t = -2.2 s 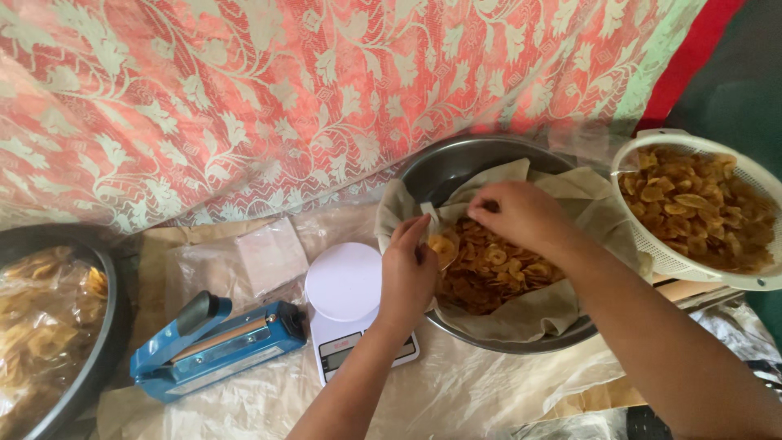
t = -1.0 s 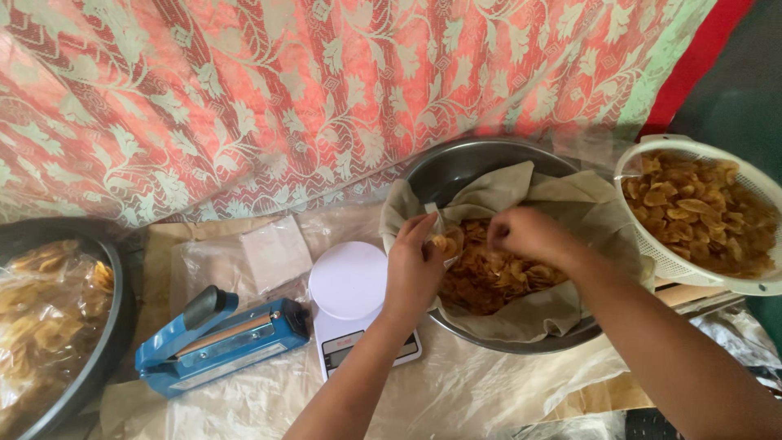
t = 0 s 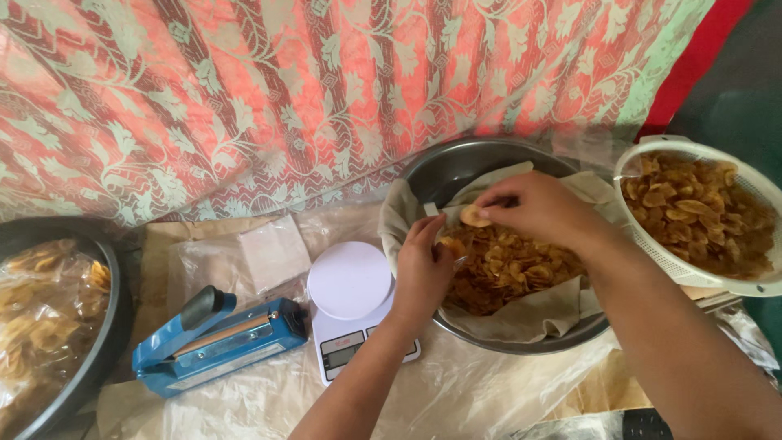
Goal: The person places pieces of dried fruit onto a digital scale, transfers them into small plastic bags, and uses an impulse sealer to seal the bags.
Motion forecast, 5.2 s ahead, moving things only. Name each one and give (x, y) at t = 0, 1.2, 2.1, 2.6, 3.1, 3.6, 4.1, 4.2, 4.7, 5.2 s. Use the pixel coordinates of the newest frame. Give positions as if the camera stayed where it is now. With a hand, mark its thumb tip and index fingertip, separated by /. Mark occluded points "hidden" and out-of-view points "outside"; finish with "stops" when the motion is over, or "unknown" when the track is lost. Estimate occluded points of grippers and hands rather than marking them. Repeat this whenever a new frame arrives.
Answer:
small clear plastic bag of dried fruit chips: (451, 248) (458, 249) (448, 230) (358, 256) (357, 263) (349, 266) (349, 266) (349, 266) (343, 372) (343, 330)
round golden dried fruit chip: (474, 216) (456, 224) hidden hidden hidden hidden hidden hidden hidden hidden
left hand: (441, 247)/(444, 215) (444, 247)/(450, 215) (430, 211)/(447, 196) (330, 226)/(360, 220) (343, 297)/(358, 289) (314, 317)/(336, 286) (330, 318)/(349, 289) (332, 311)/(342, 286) (311, 365)/(304, 354) (314, 331)/(282, 286)
right hand: (486, 218)/(484, 209) (469, 228)/(468, 218) (479, 222)/(476, 221) (389, 243)/(384, 236) (403, 271)/(404, 263) (533, 230)/(535, 216) (444, 273)/(424, 262) (405, 297)/(380, 289) (369, 358)/(377, 339) (372, 333)/(372, 314)

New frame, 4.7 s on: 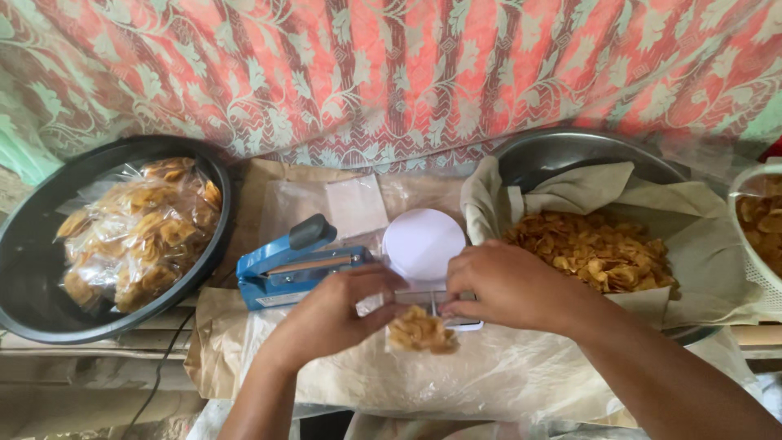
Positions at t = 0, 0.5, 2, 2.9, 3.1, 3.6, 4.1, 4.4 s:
small clear plastic bag of dried fruit chips: (422, 326) (431, 287) (418, 302) (407, 323) (405, 312) (392, 318) (383, 310) (384, 304)
left hand: (399, 312)/(393, 301) (405, 282)/(382, 236) (390, 285)/(393, 286) (390, 300)/(395, 298) (378, 298)/(384, 295) (355, 293)/(364, 294) (341, 292)/(348, 292) (337, 288)/(344, 287)
right hand: (448, 320)/(456, 305) (464, 294)/(465, 277) (453, 273)/(445, 263) (431, 295)/(423, 289) (425, 297)/(415, 286) (408, 288)/(396, 279) (406, 282)/(392, 276) (396, 274)/(383, 272)

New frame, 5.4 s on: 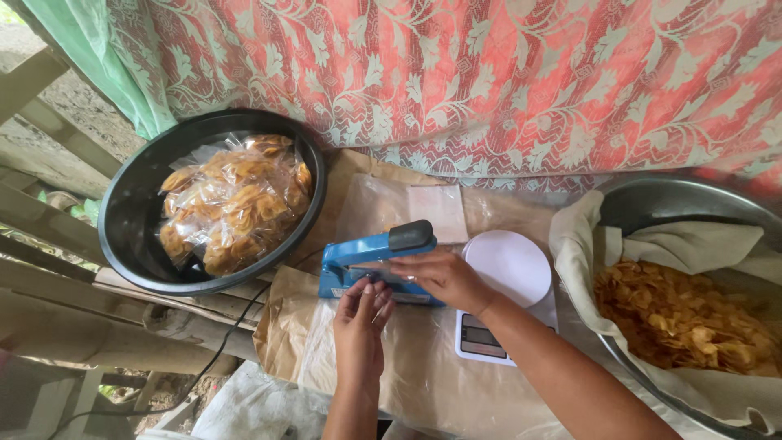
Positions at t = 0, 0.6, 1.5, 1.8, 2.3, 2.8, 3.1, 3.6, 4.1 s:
right hand: (414, 276)/(394, 267) (418, 285)/(400, 277) (431, 293)/(411, 287) (436, 288)/(420, 279) (429, 291)/(418, 281) (424, 290)/(413, 276) (408, 295)/(394, 268) (420, 287)/(406, 270) (435, 290)/(431, 289)

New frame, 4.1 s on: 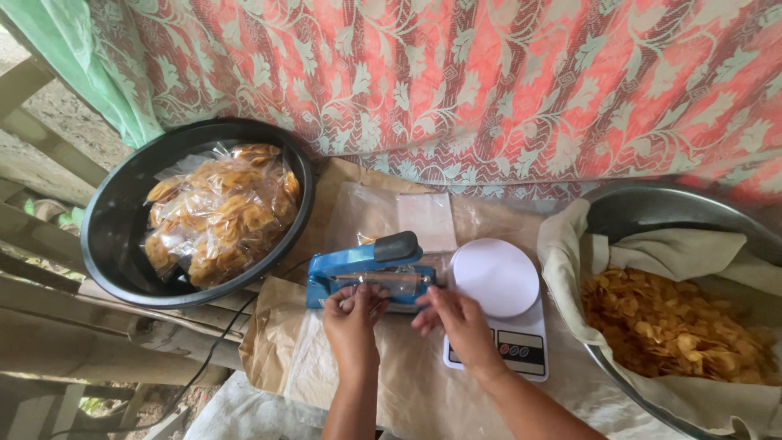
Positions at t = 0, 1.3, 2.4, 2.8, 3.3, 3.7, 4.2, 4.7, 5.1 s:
left hand: (361, 286)/(356, 289) (345, 286)/(351, 285) (352, 284)/(348, 282) (352, 283)/(349, 284) (358, 286)/(355, 277) (361, 292)/(357, 272) (387, 304)/(380, 275) stops
right hand: (424, 293)/(421, 292) (409, 286)/(400, 297) (407, 284)/(419, 290) (408, 288)/(403, 266) (413, 298)/(392, 269) (417, 301)/(401, 270) (415, 303)/(400, 273) (418, 296)/(412, 271) (417, 295)/(414, 271)

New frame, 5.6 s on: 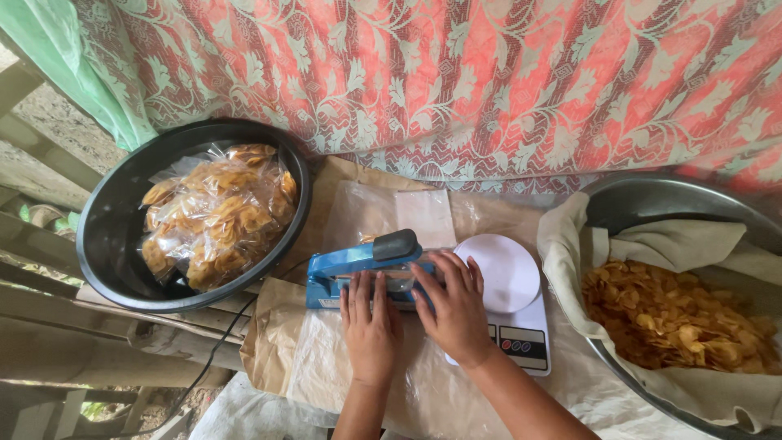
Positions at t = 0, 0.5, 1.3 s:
left hand: (387, 301)/(379, 273) (383, 302)/(355, 276) (408, 313)/(387, 280)

